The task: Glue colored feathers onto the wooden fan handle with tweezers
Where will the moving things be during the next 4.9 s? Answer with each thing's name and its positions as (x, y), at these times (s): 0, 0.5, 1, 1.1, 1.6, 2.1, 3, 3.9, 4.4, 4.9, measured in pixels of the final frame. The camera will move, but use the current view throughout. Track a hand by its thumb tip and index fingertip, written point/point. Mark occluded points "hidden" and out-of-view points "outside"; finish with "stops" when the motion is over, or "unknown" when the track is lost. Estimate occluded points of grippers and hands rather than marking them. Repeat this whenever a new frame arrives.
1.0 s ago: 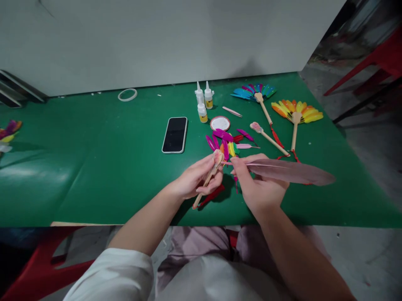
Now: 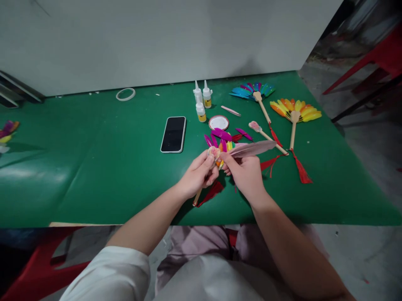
wooden fan handle with red tassel: (205, 177) (206, 177) (199, 184) (200, 184) (199, 180) (203, 181) (201, 182) (205, 181) (195, 173) (190, 173)
large dusty-pink feather: (250, 150) (247, 146) (246, 141) (247, 143) (285, 143) (243, 151) (242, 148) (243, 149) (249, 137) hidden
left hand: (215, 153)/(217, 162) (215, 151)/(218, 165) (215, 153)/(215, 172) (215, 152)/(215, 172) (211, 151)/(209, 169) (210, 150)/(214, 170) (207, 149)/(213, 170) (210, 151)/(213, 170) (201, 140)/(206, 158) (199, 142)/(201, 161)
right hand: (220, 153)/(221, 160) (220, 153)/(221, 155) (221, 152)/(222, 159) (221, 153)/(221, 161) (256, 142)/(247, 143) (215, 159)/(217, 155) (214, 158)/(213, 160) (215, 158)/(216, 164) (244, 147)/(243, 144) (232, 111)/(233, 114)

